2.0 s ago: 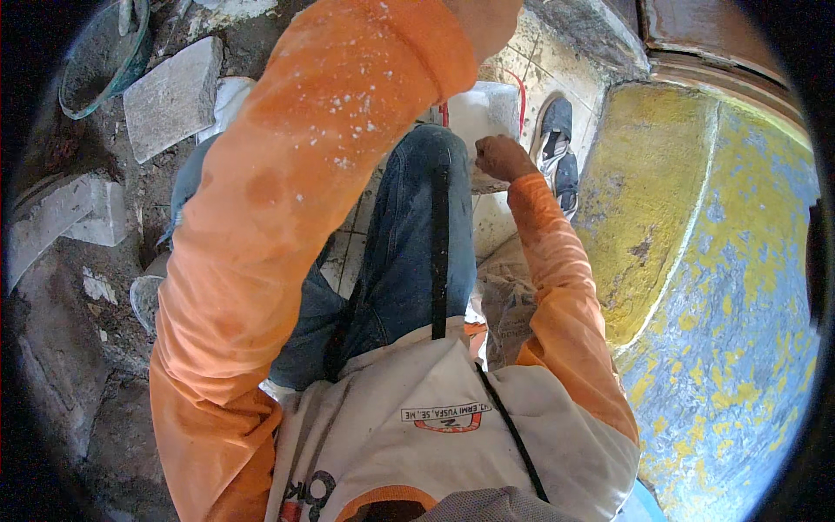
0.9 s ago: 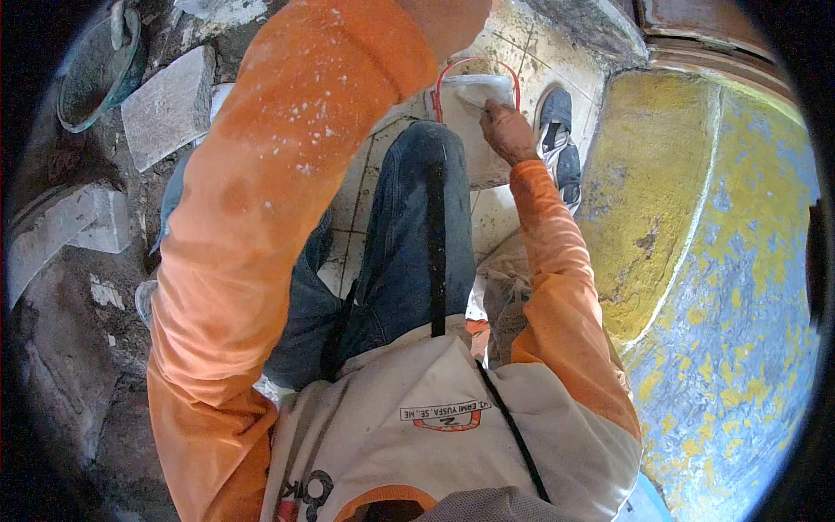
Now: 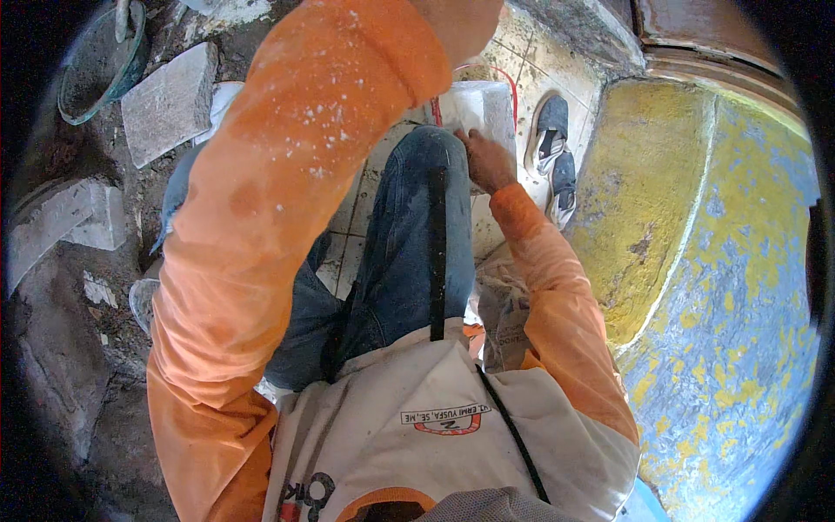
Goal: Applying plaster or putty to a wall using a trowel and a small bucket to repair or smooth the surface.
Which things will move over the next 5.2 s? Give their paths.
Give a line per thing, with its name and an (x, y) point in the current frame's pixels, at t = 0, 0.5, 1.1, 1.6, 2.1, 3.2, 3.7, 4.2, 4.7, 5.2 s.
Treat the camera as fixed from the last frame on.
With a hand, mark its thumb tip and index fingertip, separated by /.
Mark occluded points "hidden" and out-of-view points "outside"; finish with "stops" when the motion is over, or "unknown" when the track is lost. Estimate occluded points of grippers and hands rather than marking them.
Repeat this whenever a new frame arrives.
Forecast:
small metal putty knife: (459, 133) (483, 128) (478, 164) (479, 177) (478, 114) (481, 142) (458, 156) (476, 132) (458, 141) (477, 134)
left hand: outside (484, 5)/outside (485, 2)/outside (485, 8)/outside (472, 9)/outside (473, 10)/outside (476, 12)/outside (491, 23)/outside (488, 23)/outside (471, 18)/outside
right hand: (462, 150)/(461, 136) (488, 141)/(488, 129) (483, 169)/(487, 164) (485, 172)/(491, 169) (474, 130)/(476, 124) (478, 153)/(486, 150) (466, 153)/(474, 150) (472, 134)/(481, 133) (462, 139)/(469, 137) (484, 145)/(486, 137)

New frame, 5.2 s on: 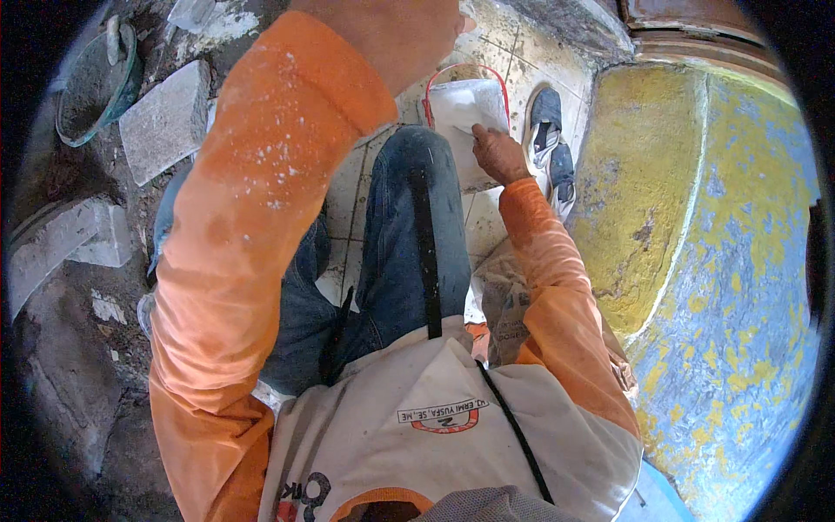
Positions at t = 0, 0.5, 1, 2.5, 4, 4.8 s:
small metal putty knife: (470, 132) (469, 181) (461, 123) hidden (461, 146) (452, 124)
left hand: (441, 15)/outside (452, 17)/outside (448, 20)/outside (474, 32)/(458, 6) (461, 26)/outside (464, 28)/outside
right hand: (478, 142)/(479, 134) (480, 175)/(478, 169) (464, 137)/(466, 128) (481, 129)/(477, 118) (462, 144)/(467, 142) (456, 126)/(463, 125)

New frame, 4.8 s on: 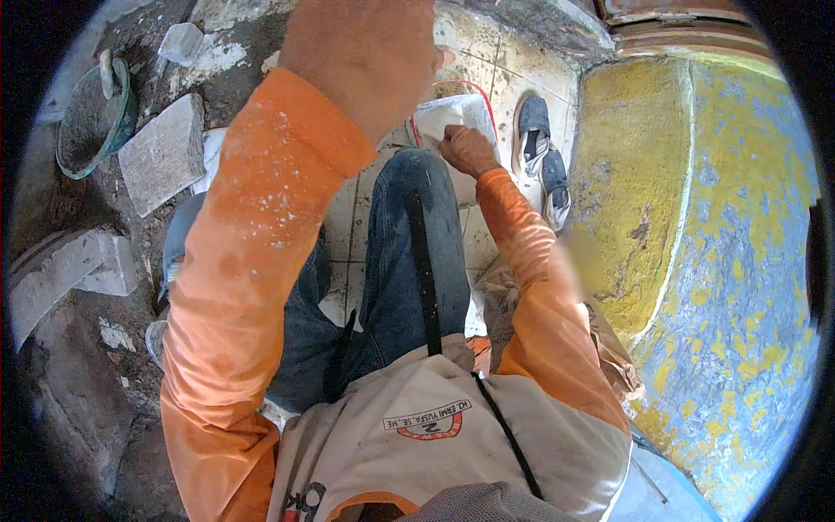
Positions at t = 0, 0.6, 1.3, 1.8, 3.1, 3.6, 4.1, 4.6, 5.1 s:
small metal putty knife: (441, 141) (457, 150) (443, 150) (440, 134) (455, 162) (475, 183) (459, 169) (448, 172) (454, 133)
left hand: (430, 50)/(395, 16) (419, 49)/(389, 30) (410, 62)/(380, 32) (393, 60)/(356, 8) (412, 69)/(379, 31) (423, 69)/(390, 39) (420, 69)/(380, 50) (417, 69)/(380, 38) (417, 71)/(378, 42)
right hand: (445, 142)/(452, 141) (464, 160)/(465, 151) (448, 145)/(453, 150) (445, 144)/(443, 132) (459, 173)/(460, 165) (481, 183)/(485, 177) (464, 169)/(466, 164) (452, 178)/(455, 172) (454, 146)/(458, 138)

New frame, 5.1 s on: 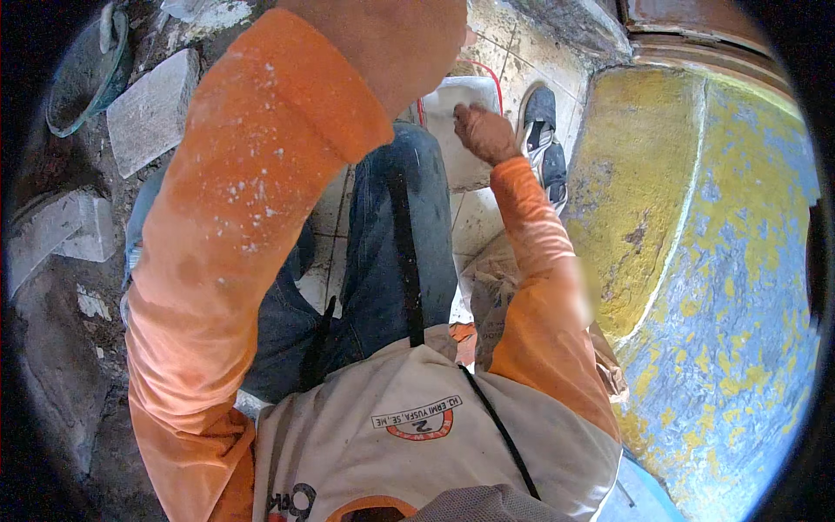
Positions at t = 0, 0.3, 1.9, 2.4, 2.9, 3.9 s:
small metal putty knife: (459, 114) (477, 138) (487, 132) (465, 136) (481, 179) (519, 218)
right hand: (458, 126)/(462, 119) (475, 151)/(481, 146) (481, 138)/(487, 134) (467, 143)/(476, 141) (483, 207)/(488, 190) (523, 246)/(527, 226)

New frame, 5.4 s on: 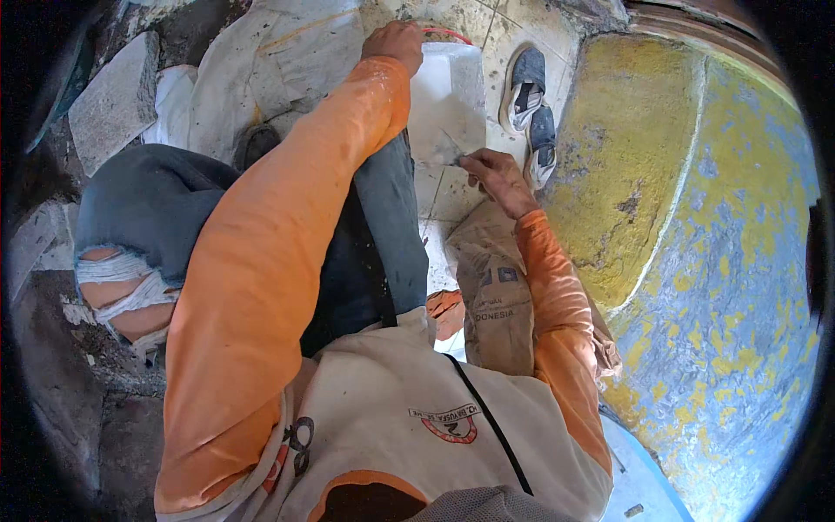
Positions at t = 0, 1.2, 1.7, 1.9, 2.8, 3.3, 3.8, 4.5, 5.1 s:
white rectangular plaster tub with red handle: (444, 102) (441, 100) (445, 121) (443, 114) (480, 51) hidden hidden hidden hidden
small metal putty knife: (457, 153) (448, 114) (459, 134) (466, 127) (609, 149) hidden hidden hidden hidden
left hand: (407, 44)/(410, 39) (410, 44)/(402, 39) (427, 47)/(405, 21) (413, 62)/(402, 37) outside unknown
right hand: (469, 162)/(470, 168) (452, 123)/(457, 119) (466, 143)/(466, 132) (468, 145)/(467, 134) (613, 187)/(616, 171) unknown

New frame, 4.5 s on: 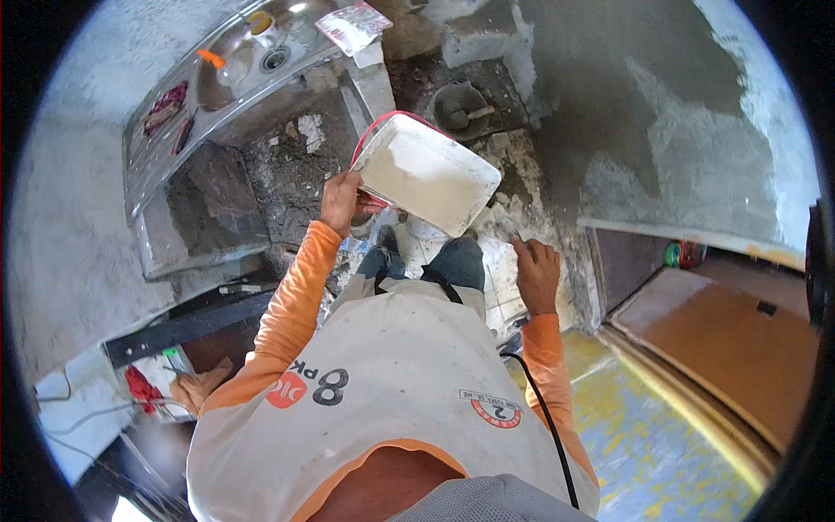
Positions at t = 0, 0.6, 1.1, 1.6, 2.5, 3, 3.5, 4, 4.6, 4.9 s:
white rectangular plaster tub with red handle: (427, 174) (397, 187) (374, 206) (387, 182) (496, 196) (516, 192) (513, 204) (523, 202) stops
small metal putty knife: (509, 231) (543, 171) (392, 11) (513, 34) (541, 296) (542, 239) (559, 219) (559, 212) (552, 210) (553, 216)
flat red and white plaster-stained scraper sheet: (354, 26) (354, 26) (355, 27) (449, 24) (534, 265) (539, 210) (557, 196) (557, 191) (553, 186) (550, 164)
left hand: (358, 173)/(370, 178) (348, 229)/(359, 228) (327, 236)/(335, 233) (337, 185)/(341, 181) (475, 169)/(475, 171) (508, 180)/(504, 182) (512, 177)/(501, 167) (521, 208)/(528, 199) (532, 190)/(533, 189) (537, 147)/(538, 147)
right hand: (526, 257)/(519, 239) (532, 184)/(535, 185) (384, 25)/(401, 39) (493, 58)/(493, 65) (527, 290)/(525, 290) (531, 234)/(531, 235) (548, 212)/(547, 213) (547, 206)/(546, 205) (541, 206)/(539, 205) (547, 223)/(549, 224)

